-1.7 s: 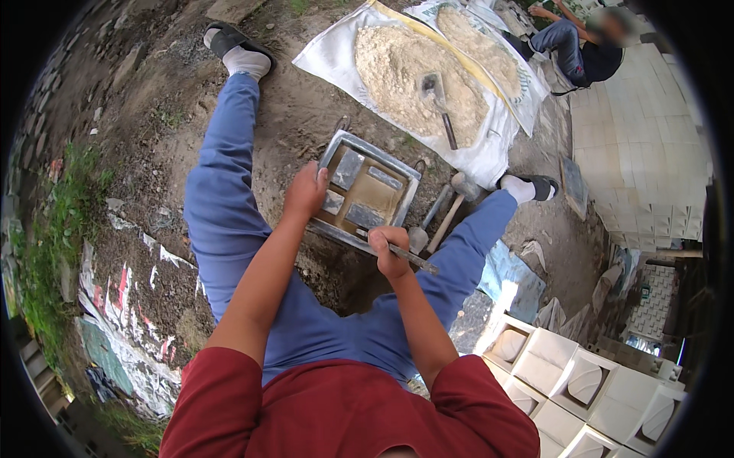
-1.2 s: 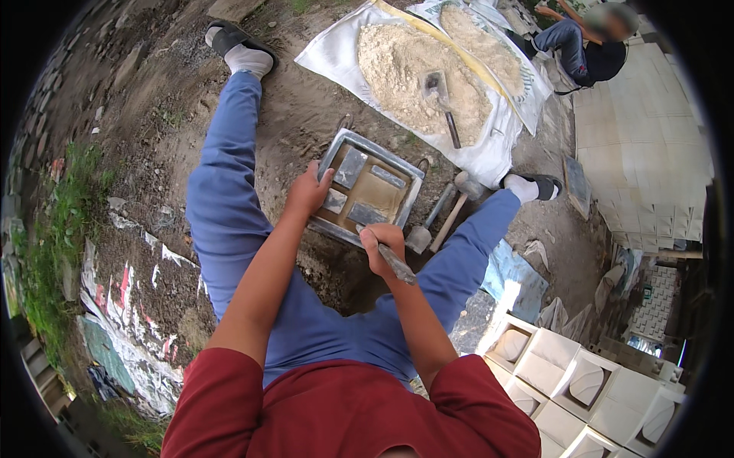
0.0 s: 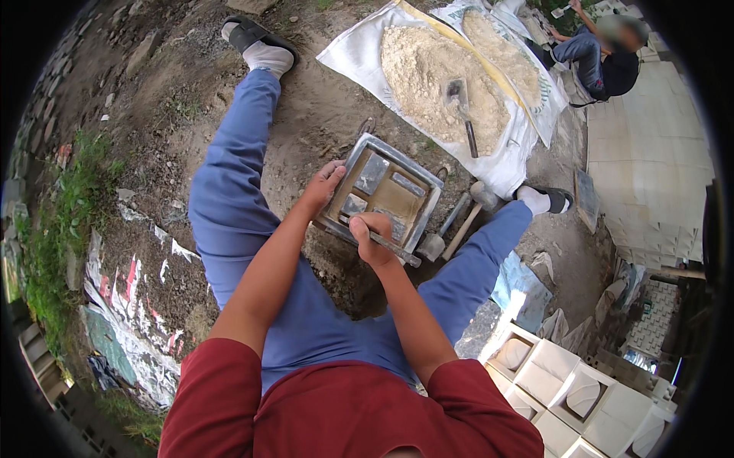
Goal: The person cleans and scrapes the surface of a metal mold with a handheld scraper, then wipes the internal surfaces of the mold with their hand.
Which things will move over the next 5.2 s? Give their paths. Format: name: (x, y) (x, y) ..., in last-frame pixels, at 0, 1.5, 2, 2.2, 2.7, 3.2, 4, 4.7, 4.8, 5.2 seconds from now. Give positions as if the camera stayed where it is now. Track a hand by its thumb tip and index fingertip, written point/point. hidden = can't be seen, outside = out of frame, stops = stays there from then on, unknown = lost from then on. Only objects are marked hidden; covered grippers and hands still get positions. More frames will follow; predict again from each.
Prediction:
long-handled metal scraper: (384, 242) (424, 231) (505, 300) (502, 289) (468, 233) (448, 227) (459, 246) (453, 236) (458, 241) (453, 249)
left hand: (345, 166)/(351, 165) (338, 172)/(337, 158) (380, 274)/(400, 251) (382, 271)/(403, 250) (373, 240)/(391, 221) (377, 231)/(388, 209) (379, 230)/(390, 209) stops
right hand: (355, 218)/(364, 234) (393, 214)/(397, 237) (507, 277)/(489, 297) (503, 265)/(485, 287) (461, 215)/(449, 223) (433, 214)/(425, 231) (497, 222)/(478, 244) (487, 203)/(473, 230) (494, 210)/(479, 236) (491, 223)/(472, 246)

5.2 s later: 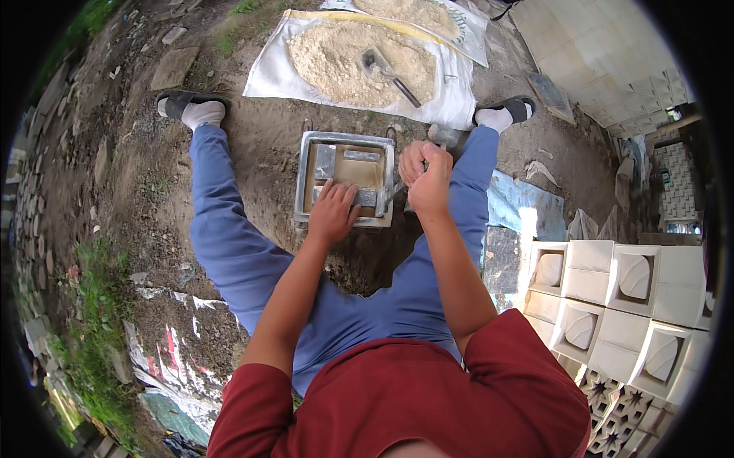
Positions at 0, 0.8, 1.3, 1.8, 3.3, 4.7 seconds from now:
long-handled metal scraper: (404, 183) (411, 171) (405, 162) (400, 148) (399, 149) (387, 146)
right hand: (424, 144)/(421, 173) (428, 129)/(427, 158) (423, 118)/(422, 145) (418, 103)/(417, 128) (415, 103)/(414, 127) (402, 100)/(400, 123)

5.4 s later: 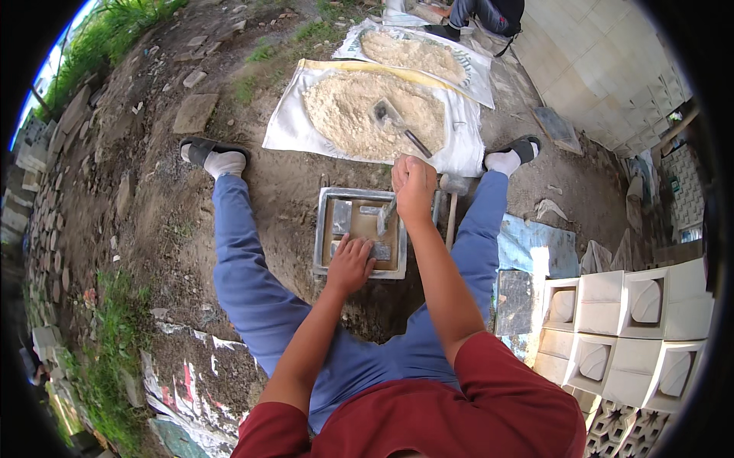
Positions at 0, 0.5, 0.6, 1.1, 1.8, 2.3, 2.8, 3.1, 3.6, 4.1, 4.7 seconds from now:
long-handled metal scraper: (392, 203) (384, 200) (382, 201) (364, 199) (349, 199) (347, 208) (359, 216) (365, 218) (466, 206) (597, 260) (530, 207)
left hand: (373, 257)/(371, 238) (350, 240)/(331, 214) (334, 235)/(312, 214) (323, 230)/(311, 216) (310, 231)/(313, 234) (312, 234)/(319, 244) (314, 235)/(323, 246) (315, 231)/(322, 242) (378, 254)/(372, 229) (385, 253)/(375, 229) (383, 262)/(381, 231)
right hand: (403, 158)/(404, 179) (394, 152)/(394, 175) (394, 156)/(395, 178) (370, 156)/(372, 178) (361, 159)/(384, 183) (346, 201)/(367, 211) (333, 216)/(357, 226) (344, 217)/(361, 230) (506, 166)/(509, 206) (672, 207)/(644, 258) (545, 167)/(540, 206)

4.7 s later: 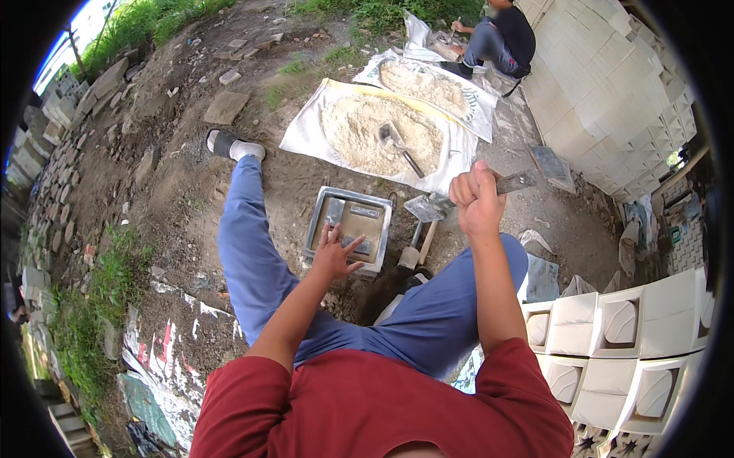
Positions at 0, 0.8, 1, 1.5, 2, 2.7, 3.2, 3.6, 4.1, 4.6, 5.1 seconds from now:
long-handled metal scraper: (470, 195) (496, 194) (469, 188) (390, 152) (351, 176) (353, 176) (364, 181) (363, 185) (369, 188) (377, 184) (383, 187)
left hand: (361, 260)/(363, 232) (362, 248)/(353, 235) (379, 254)/(367, 246) (333, 223)/(310, 205) (339, 229)/(311, 207) (339, 229)/(323, 214) stops
right hand: (481, 162)/(481, 196) (492, 143)/(492, 173) (478, 145)/(479, 174) (380, 142)/(390, 159) (337, 168)/(342, 180) (337, 168)/(349, 182) (345, 175)/(347, 186) (347, 175)/(354, 189) (354, 180)/(354, 185) (361, 175)/(369, 188) (368, 179)/(371, 187)

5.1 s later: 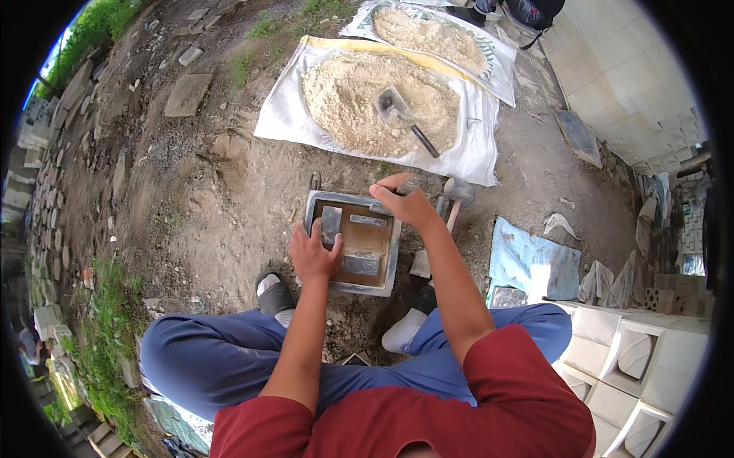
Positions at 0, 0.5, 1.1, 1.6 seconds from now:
long-handled metal scraper: (395, 196) (384, 194) (449, 182) (396, 198)
left hand: (339, 236)/(318, 219) (338, 233)/(315, 211) (368, 240)/(365, 212) (373, 244)/(365, 220)
right hand: (374, 188)/(378, 195) (364, 186)/(366, 193) (451, 140)/(444, 161) (398, 168)/(409, 162)

